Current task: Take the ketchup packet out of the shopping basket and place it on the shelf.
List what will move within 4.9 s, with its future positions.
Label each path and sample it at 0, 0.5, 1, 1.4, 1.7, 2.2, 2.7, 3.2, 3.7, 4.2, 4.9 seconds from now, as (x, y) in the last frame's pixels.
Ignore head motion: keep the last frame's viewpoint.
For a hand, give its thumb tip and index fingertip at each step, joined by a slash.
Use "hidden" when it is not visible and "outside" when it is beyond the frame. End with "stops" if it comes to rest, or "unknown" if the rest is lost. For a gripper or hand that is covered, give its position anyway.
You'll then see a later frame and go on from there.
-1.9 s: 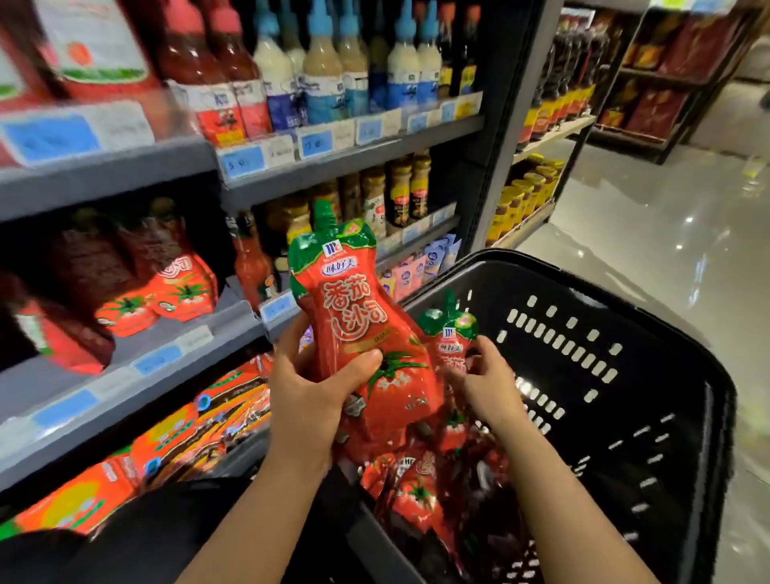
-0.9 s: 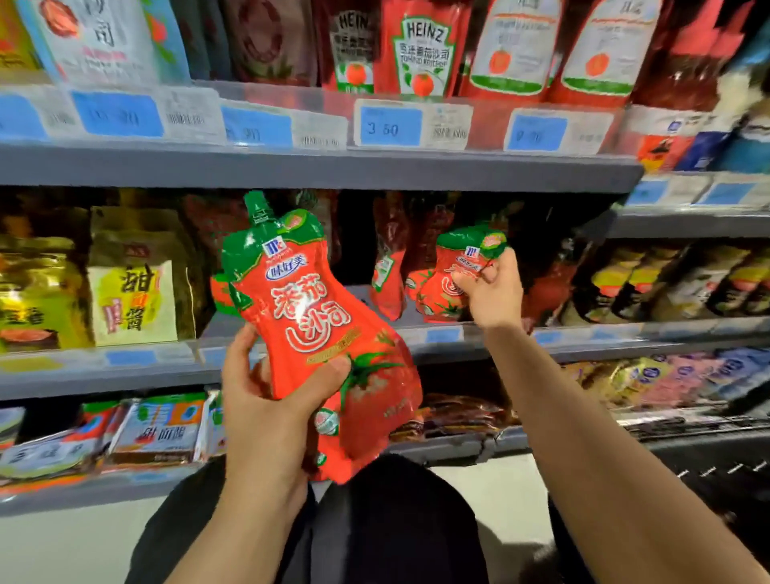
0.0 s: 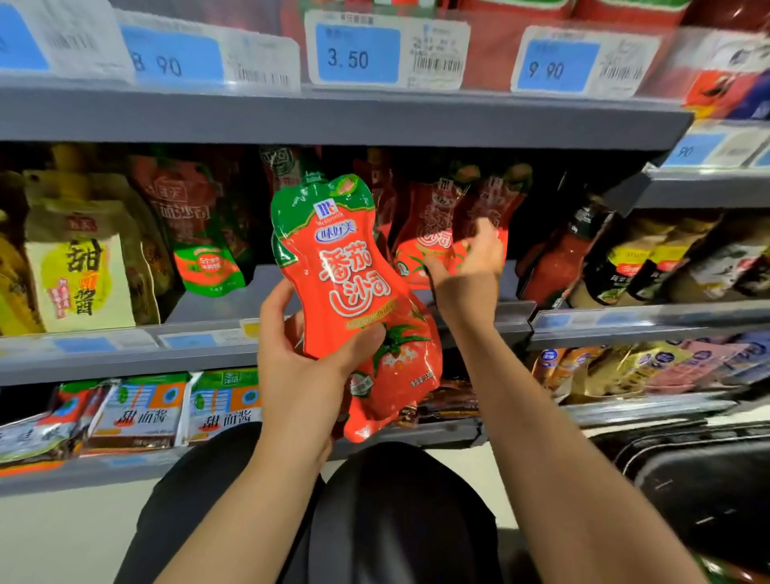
red McCormick ketchup pouch with green top: (436, 256) (432, 245) (429, 232) (429, 232) (429, 232) (429, 232) (429, 232) (429, 232) (429, 232) hidden hidden
red McCormick ketchup pouch with green top: (351, 295) (431, 307) (501, 255) (490, 247) (499, 246) (488, 231) (495, 233) stops
red McCormick ketchup pouch with green top: (407, 359) (367, 313) (375, 320) (380, 313) (388, 316) (388, 312) (393, 318) (502, 255) (454, 242) (451, 259) (451, 259)
red Heinz ketchup pouch: (380, 199) (380, 199) (380, 199) (380, 199) (380, 199) (380, 199) (380, 199) (380, 199) (380, 199) (380, 199) (346, 199)
left hand: (385, 329)/(310, 267) (420, 343)/(366, 277) (371, 304)/(352, 274) (376, 302)/(357, 268) (388, 308)/(371, 272) (390, 302)/(369, 268) (382, 303)/(378, 277) (338, 291)/(337, 272) (322, 330)/(328, 308) (334, 268)/(306, 227) (349, 240)/(343, 242)
right hand: (427, 256)/(468, 227) (416, 305)/(423, 283) (494, 240)/(513, 234) (477, 260)/(497, 230) (476, 265)/(513, 240) (464, 256)/(495, 240) (430, 285)/(444, 266) (478, 282)/(512, 261) (445, 255)/(461, 244) (388, 245)/(406, 219) (427, 327)/(436, 296)

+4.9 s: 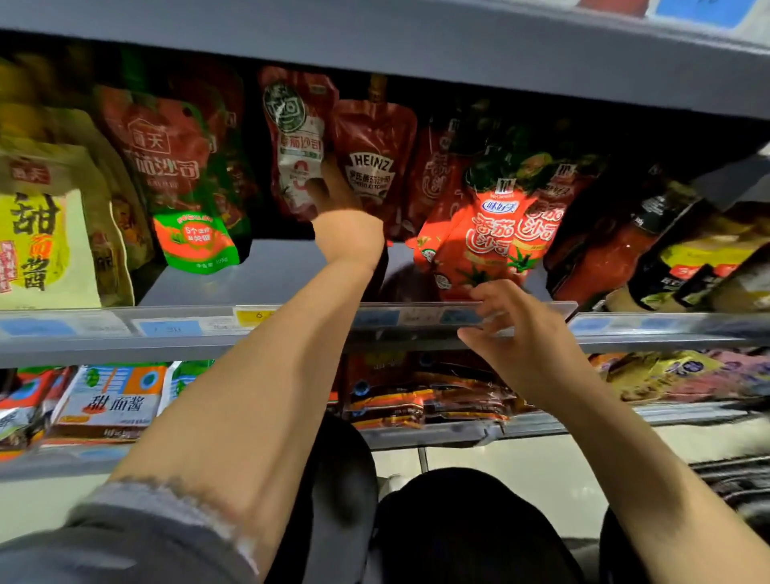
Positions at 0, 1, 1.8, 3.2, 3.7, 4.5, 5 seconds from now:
left hand: (364, 215)/(355, 217) outside outside outside outside outside outside
right hand: (457, 325)/(468, 289) outside outside outside unknown

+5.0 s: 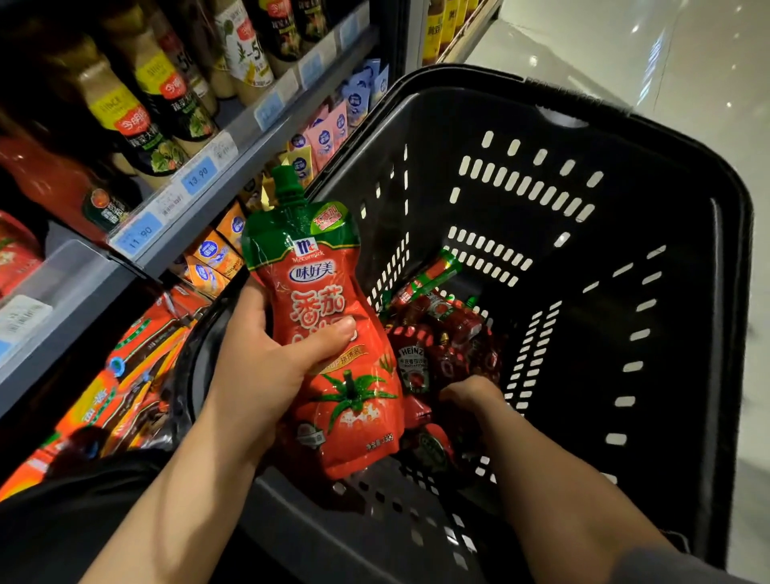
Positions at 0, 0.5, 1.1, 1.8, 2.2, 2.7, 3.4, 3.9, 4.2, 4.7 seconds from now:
red McCormick ketchup pouch with green top: (325, 337) (327, 334) (326, 337) (227, 389) hidden hidden hidden hidden hidden hidden
red Heinz ketchup pouch: hidden hidden hidden (523, 379) hidden hidden hidden hidden hidden outside
red Heinz ketchup pouch: hidden hidden hidden (392, 281) hidden hidden hidden hidden hidden outside
left hand: (372, 340)/(318, 271) (356, 333)/(314, 272) (366, 336)/(317, 277) (329, 331)/(257, 274) unknown
right hand: (440, 393)/(453, 399) (407, 372)/(417, 380) (401, 383)/(413, 391) (464, 320)/(429, 241) unknown

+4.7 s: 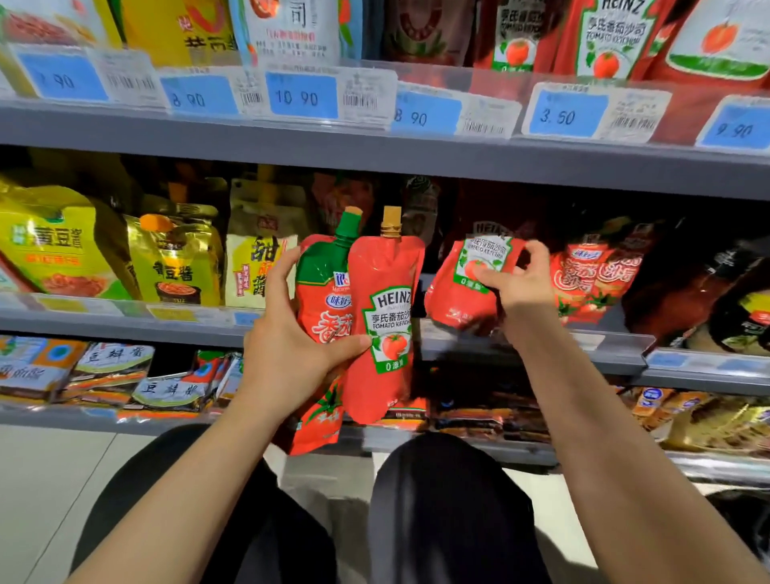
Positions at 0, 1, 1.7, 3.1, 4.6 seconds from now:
red McCormick ketchup pouch with green top: (322, 331) (330, 337) (322, 333) (311, 334) (294, 345)
red Heinz ketchup pouch: (479, 265) (473, 244) (448, 237) stops
red Heinz ketchup pouch: (385, 323) (388, 329) (385, 311) (484, 254) (479, 225)
red Heinz ketchup pouch: hidden hidden hidden (359, 301) (499, 271)
left hand: (375, 345)/(312, 256) (374, 344)/(314, 255) (374, 335)/(300, 254) (348, 316)/(290, 260) (329, 319)/(271, 259)
right hand: (465, 270)/(502, 246) (472, 270)/(494, 261) (460, 282)/(484, 252) (467, 285)/(506, 246) (496, 277)/(520, 263)

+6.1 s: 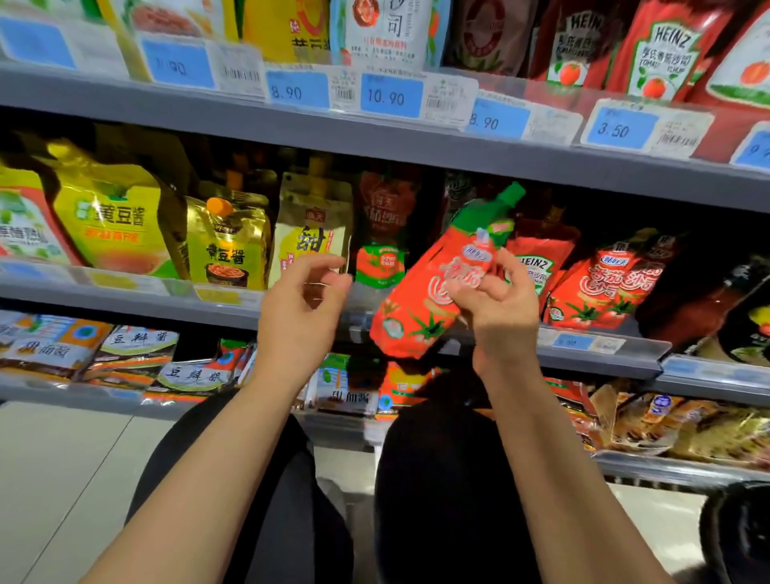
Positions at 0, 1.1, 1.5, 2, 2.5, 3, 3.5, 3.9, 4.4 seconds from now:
red McCormick ketchup pouch with green top: (445, 279) (437, 239) (750, 304) (660, 294) (650, 285) (652, 291) stops
dark red ketchup pouch with white label: (456, 214) (456, 214) (456, 214) (456, 214) (456, 214) (456, 214) (455, 203) (460, 199) (439, 210)
left hand: (347, 274)/(348, 259) (395, 265)/(382, 223) (499, 329)/(505, 305) (600, 363)/(602, 313) (604, 369)/(606, 313) (539, 314)/(530, 313) (388, 320)/(389, 293) stops
right hand: (445, 286)/(482, 251) (441, 252)/(456, 256) (725, 315)/outside (631, 314)/(658, 293) (627, 294)/(656, 279) (591, 305)/(602, 281) (433, 245)/(439, 230) (437, 221)/(439, 223) (440, 239)/(423, 217)

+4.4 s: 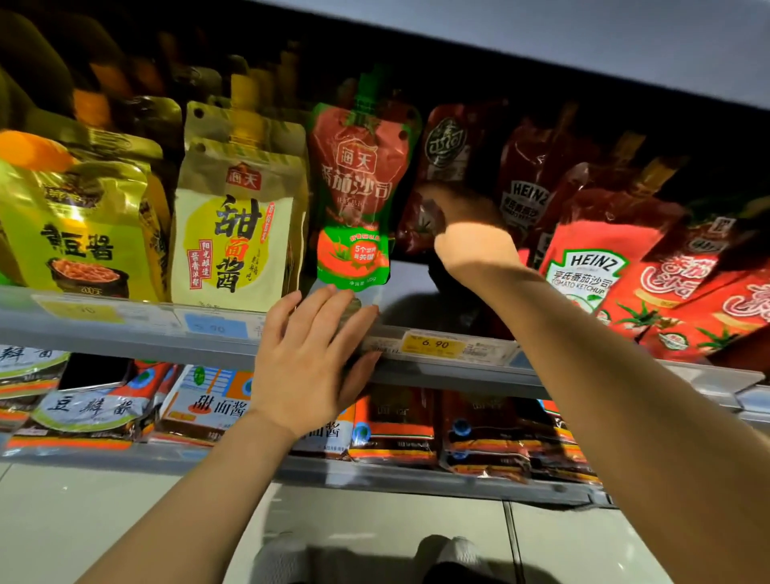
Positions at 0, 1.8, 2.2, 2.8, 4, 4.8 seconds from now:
dark red ketchup pouch with white label: (440, 175) outside hidden hidden hidden hidden
left hand: (371, 339)/(363, 298) outside unknown

